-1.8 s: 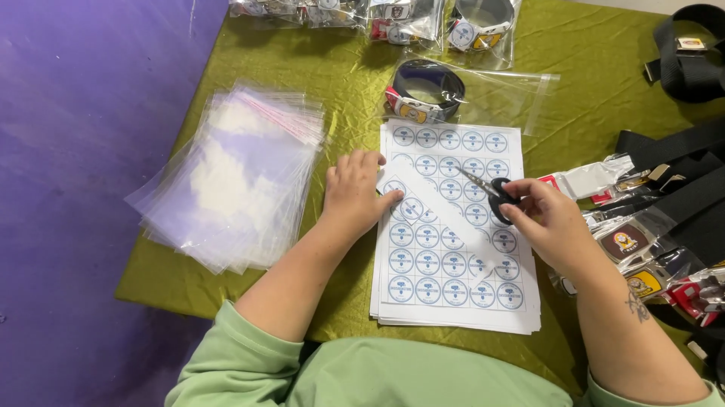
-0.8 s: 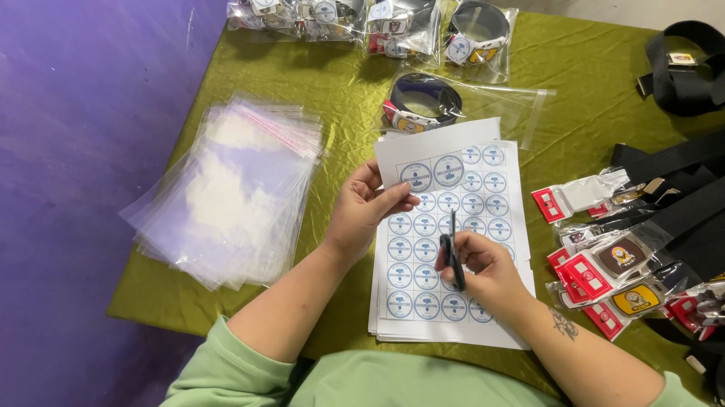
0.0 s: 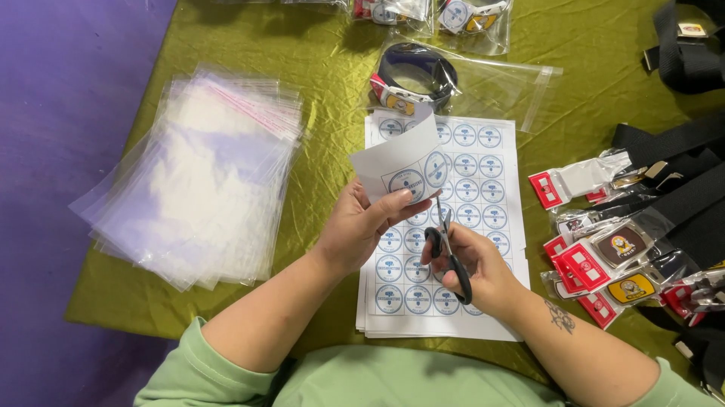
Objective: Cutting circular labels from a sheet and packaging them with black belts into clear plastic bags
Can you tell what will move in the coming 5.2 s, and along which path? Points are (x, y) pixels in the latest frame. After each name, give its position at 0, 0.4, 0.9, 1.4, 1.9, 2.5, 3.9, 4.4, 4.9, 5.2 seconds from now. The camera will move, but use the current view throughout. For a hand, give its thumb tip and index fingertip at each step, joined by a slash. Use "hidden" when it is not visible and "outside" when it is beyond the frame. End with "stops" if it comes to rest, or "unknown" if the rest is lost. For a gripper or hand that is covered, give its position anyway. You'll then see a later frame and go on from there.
paper strip with round labels: (402, 162) (404, 169) (420, 185) (422, 187) (422, 187) (422, 187) (418, 188) (419, 185) (429, 188) (425, 190)
left hand: (415, 194)/(417, 169) (407, 196)/(412, 166) (421, 215)/(428, 187) (421, 215)/(432, 189) (422, 215)/(432, 190) (423, 215)/(433, 193) (419, 209)/(428, 189) (423, 207)/(428, 187) (425, 212)/(417, 202) (425, 213)/(413, 210)
right hand: (439, 281)/(425, 253) (435, 288)/(422, 257) (441, 282)/(423, 251) (440, 281)/(424, 250) (439, 282)/(425, 251) (435, 280)/(424, 252) (423, 274)/(431, 264) (424, 270)/(430, 263) stops

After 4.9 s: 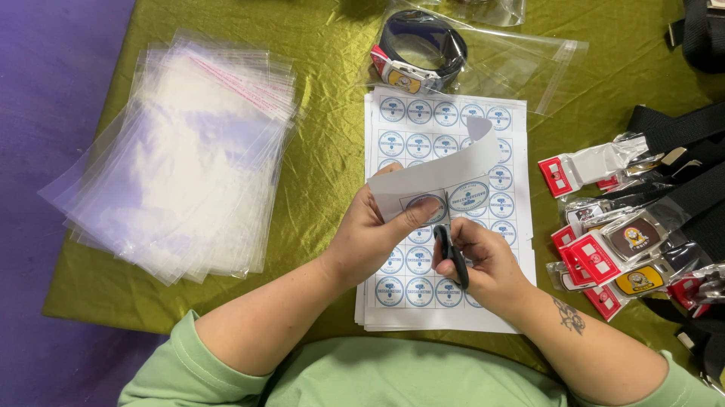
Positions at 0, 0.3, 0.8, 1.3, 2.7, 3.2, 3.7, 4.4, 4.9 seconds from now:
black-handled scissors: (450, 239) (449, 239) (449, 237) (449, 236) (467, 255) (444, 254) (451, 248) (453, 246) (450, 239)
paper strip with round labels: (437, 177) (433, 180) (435, 179) (435, 177) (406, 143) (417, 148) (430, 159) (435, 162) (428, 160)
left hand: (432, 205)/(423, 193) (434, 207)/(419, 202) (434, 208)/(422, 203) (432, 205)/(424, 195) (406, 167)/(399, 166) (416, 179)/(410, 182) (427, 194)/(422, 187) (425, 202)/(420, 192) (428, 201)/(422, 186)
right hand: (430, 264)/(436, 255) (432, 263)/(438, 253) (431, 263)/(439, 253) (430, 259)/(438, 254) (448, 293)/(449, 265) (439, 285)/(429, 265) (444, 281)/(432, 265) (441, 273)/(432, 254) (435, 269)/(438, 258)

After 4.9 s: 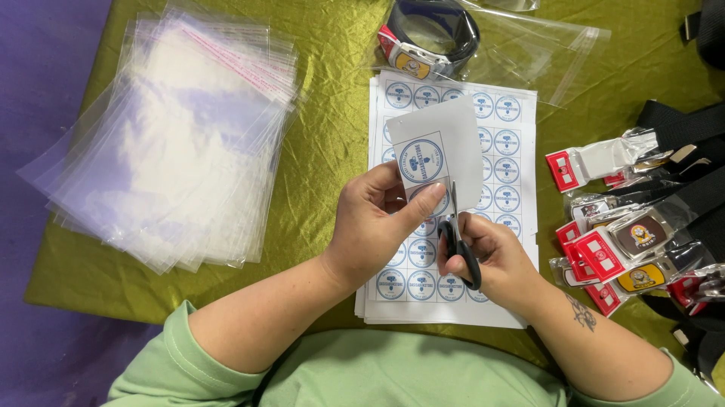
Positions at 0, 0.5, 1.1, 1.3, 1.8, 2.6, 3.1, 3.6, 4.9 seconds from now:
black-handled scissors: (457, 234) (453, 234) (453, 234) (453, 234) (448, 239) (514, 202) (481, 193) (474, 204) (474, 204)
paper strip with round labels: (437, 150) (432, 156) (436, 158) (435, 158) (423, 146) (456, 196) (441, 234) stops
cut-out round blue and white label: hidden hidden hidden hidden hidden (373, 138) (408, 142) (449, 183) (622, 118)
left hand: (436, 194)/(429, 177) (437, 189)/(433, 170) (433, 191)/(433, 177) (432, 189)/(433, 177) (426, 171)/(424, 160) (374, 122)/(362, 96) (388, 145)/(404, 114) (434, 187)/(438, 161) (395, 149)/(397, 136)
right hand: (441, 265)/(442, 253) (434, 264)/(441, 254) (431, 263)/(444, 254) (431, 261)/(443, 254) (429, 262)/(442, 254) (488, 214)/(501, 195) (498, 217)/(509, 204) (492, 199)/(494, 190) (636, 127)/(640, 119)

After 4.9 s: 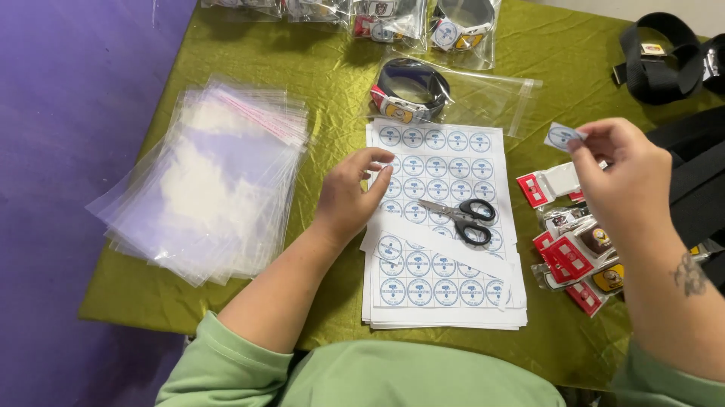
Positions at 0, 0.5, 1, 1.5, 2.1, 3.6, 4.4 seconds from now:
cut-out round blue and white label: (563, 138) (474, 100) (432, 84) (430, 150) (401, 153) (383, 154) hidden
coiled black belt in a clear plastic bag: (411, 90) (411, 90) (409, 88) (405, 137) (397, 135) stops
left hand: (390, 171)/(391, 162) (384, 170)/(384, 148) (387, 165)/(386, 143) (395, 182)/(382, 138) stops
right hand: (574, 144)/(576, 138) (483, 103)/(479, 94) (442, 84)/(430, 84) (437, 150)/(429, 142) (418, 148)/(411, 144) (413, 147)/(398, 135) (408, 159)/(390, 125)

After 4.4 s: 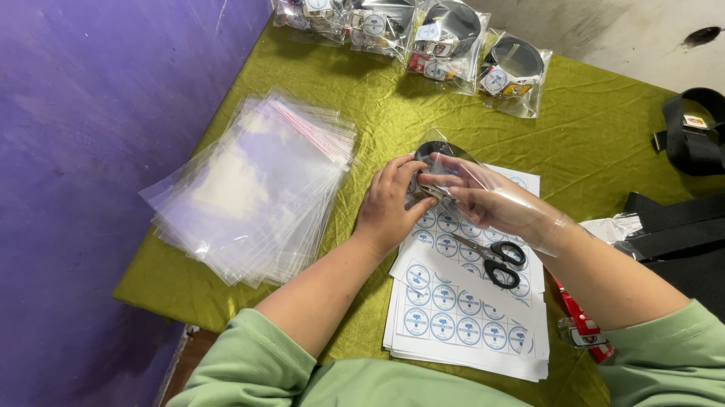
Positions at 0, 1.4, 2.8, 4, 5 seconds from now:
coiled black belt in a clear plastic bag: (443, 171) (449, 180) (501, 159) (517, 187) (466, 203)
left hand: (434, 201)/(424, 166) (423, 198)/(420, 172) (451, 66)/(487, 57) (469, 152)/(470, 133) (429, 154)/(427, 152)
right hand: (451, 192)/(435, 156) (501, 195)/(496, 198) (527, 198)/(528, 184) (565, 161)/(552, 162) (521, 176)/(513, 173)

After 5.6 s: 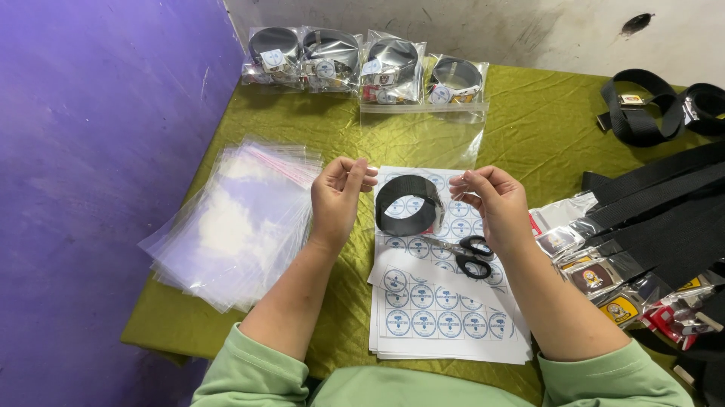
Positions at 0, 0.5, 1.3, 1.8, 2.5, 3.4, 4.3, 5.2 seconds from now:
cut-out round blue and white label: hidden hidden hidden hidden hidden (372, 216) (390, 222) (410, 177)
coiled black belt in a clear plastic bag: (409, 206) (413, 202) (411, 203) (408, 195) (408, 197) (390, 179) (419, 193) (434, 158)
left hand: (362, 159)/(368, 175) (378, 167)/(377, 166) (369, 163)/(358, 159) (368, 165)/(369, 155) (364, 171)/(364, 168) (356, 161)/(377, 158) (381, 168)/(393, 175) (385, 169)/(390, 170)
right hand: (466, 171)/(464, 179) (468, 169)/(468, 167) (471, 172)/(487, 161) (467, 177)/(472, 165) (473, 181)/(473, 183) (465, 179)/(452, 179) (447, 179)/(432, 186) (461, 155)/(456, 160)

